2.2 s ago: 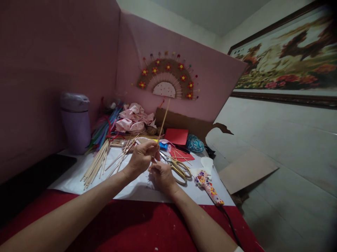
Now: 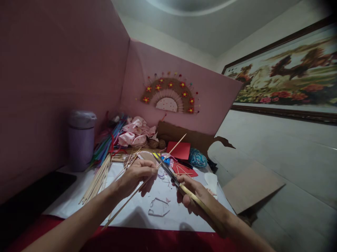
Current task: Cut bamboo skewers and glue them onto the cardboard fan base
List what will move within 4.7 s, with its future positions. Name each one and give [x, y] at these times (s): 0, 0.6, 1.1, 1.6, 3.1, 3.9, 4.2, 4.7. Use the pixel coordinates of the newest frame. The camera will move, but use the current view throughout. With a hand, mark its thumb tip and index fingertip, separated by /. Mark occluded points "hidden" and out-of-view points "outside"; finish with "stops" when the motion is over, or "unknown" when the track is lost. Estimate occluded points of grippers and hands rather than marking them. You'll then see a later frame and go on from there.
gold-handled scissors: [183, 188] [180, 187] [181, 188] [180, 192] [181, 196] [178, 196] stops
bamboo skewer: [146, 181] [146, 179] [149, 177] [155, 171] [156, 174] [156, 169] [152, 173] [154, 170]
right hand: [180, 199]/[177, 190] [181, 199]/[173, 186] [175, 196]/[174, 188] [170, 198]/[174, 193] [168, 208]/[175, 197] [165, 205]/[174, 198] [164, 208]/[171, 198] [163, 208]/[173, 200]

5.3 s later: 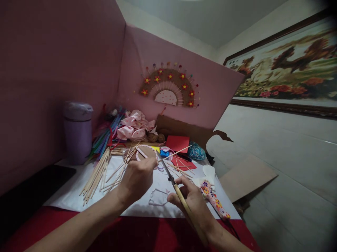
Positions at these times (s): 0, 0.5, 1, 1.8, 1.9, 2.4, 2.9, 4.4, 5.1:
gold-handled scissors: [176, 188] [178, 189] [179, 191] [170, 167] [177, 172] stops
bamboo skewer: [155, 163] [153, 169] [155, 166] [153, 157] [157, 159] [160, 164] [156, 166] [137, 176] [144, 166]
left hand: [155, 165]/[154, 172] [161, 164]/[155, 170] [162, 164]/[154, 169] [160, 155]/[156, 163] [161, 157]/[155, 167] [160, 166]/[154, 172] [158, 165]/[154, 171] [135, 139]/[142, 151] [150, 150]/[147, 158]
right hand: [164, 196]/[174, 191] [166, 200]/[174, 191] [167, 203]/[176, 191] [174, 167]/[174, 167] [173, 162]/[173, 163] [170, 165]/[166, 160] [167, 165]/[165, 163] [145, 171]/[142, 182] [150, 177]/[146, 187]

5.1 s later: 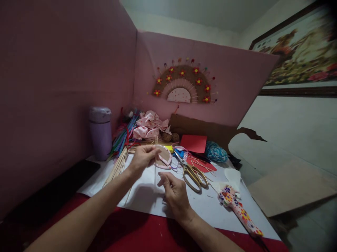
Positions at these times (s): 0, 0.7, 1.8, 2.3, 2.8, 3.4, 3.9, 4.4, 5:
bamboo skewer: hidden hidden [130, 162] [167, 144] [173, 145] [172, 147] [169, 144] [170, 145] [170, 147]
left hand: [161, 148]/[158, 156] [133, 150]/[129, 150] [148, 141]/[143, 146] [169, 154]/[166, 157] [172, 162]/[169, 166] [172, 160]/[173, 162] [172, 154]/[173, 157] [173, 157]/[174, 157] [173, 157]/[173, 160]
right hand: [162, 176]/[159, 184] [159, 181]/[156, 189] [173, 170]/[168, 175] [168, 171]/[165, 171] [167, 177]/[163, 176] [167, 178]/[163, 181] [167, 180]/[163, 182] [167, 180]/[163, 182] [176, 171]/[174, 174]

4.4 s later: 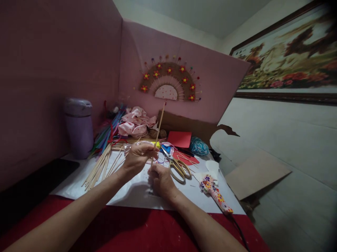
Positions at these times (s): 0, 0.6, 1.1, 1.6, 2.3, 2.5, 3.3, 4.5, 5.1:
gold-handled scissors: [175, 165] [175, 165] [172, 162] [191, 164] [181, 171] [179, 170] [180, 174] [178, 175] [176, 177]
bamboo skewer: [157, 140] [156, 141] [153, 140] [146, 166] [148, 173] [146, 174] [148, 170] [151, 163] [150, 159]
left hand: [159, 151]/[160, 151] [159, 151]/[159, 154] [157, 149]/[157, 151] [157, 152]/[152, 159] [159, 165]/[159, 172] [159, 164]/[159, 171] [160, 166]/[156, 173] [159, 156]/[158, 162] [158, 155]/[152, 160]
right hand: [153, 175]/[150, 176] [162, 166]/[161, 168] [180, 169]/[178, 163] [188, 170]/[186, 164] [181, 185]/[178, 176] [181, 186]/[177, 176] [174, 186]/[179, 179] [168, 186]/[176, 178] [168, 189]/[173, 180]

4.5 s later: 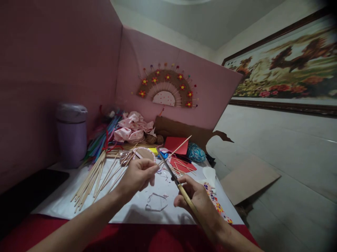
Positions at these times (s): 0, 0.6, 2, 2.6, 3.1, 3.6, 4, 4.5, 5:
gold-handled scissors: [181, 188] [178, 190] [175, 191] [170, 187] [164, 189] stops
bamboo skewer: [150, 174] [150, 170] [150, 167] [134, 158] [148, 159] [152, 167] [152, 168] [150, 170] [150, 171]
left hand: [159, 166]/[158, 172] [158, 166]/[152, 171] [155, 165]/[149, 171] [146, 151]/[139, 157] [153, 157]/[148, 164] [156, 168]/[149, 171] [157, 168]/[148, 172] [156, 168]/[148, 172] [155, 170]/[145, 175]
right hand: [169, 200]/[176, 189] [169, 204]/[174, 192] [164, 206]/[172, 195] [166, 198]/[171, 188] [171, 168]/[167, 165] [167, 170]/[165, 166] [165, 171]/[163, 168] [164, 172]/[162, 170] [162, 172]/[160, 174]

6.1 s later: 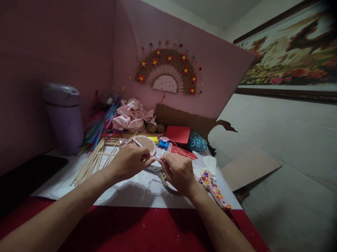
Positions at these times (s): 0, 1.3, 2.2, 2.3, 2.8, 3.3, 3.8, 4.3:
bamboo skewer: [145, 157] [146, 157] [145, 160] [132, 159] [138, 152] [139, 155] [136, 156] [147, 163]
left hand: [154, 158]/[145, 161] [155, 158]/[146, 159] [155, 159]/[147, 163] [156, 160]/[148, 166] [156, 149]/[151, 154] [151, 144]/[144, 145] [142, 150]/[138, 151] [154, 152]/[150, 154]
right hand: [161, 161]/[162, 163] [161, 160]/[163, 161] [162, 161]/[164, 165] [162, 162]/[164, 167] [180, 153]/[174, 150] [169, 157]/[168, 155] [167, 159]/[165, 159] [149, 171]/[148, 179]

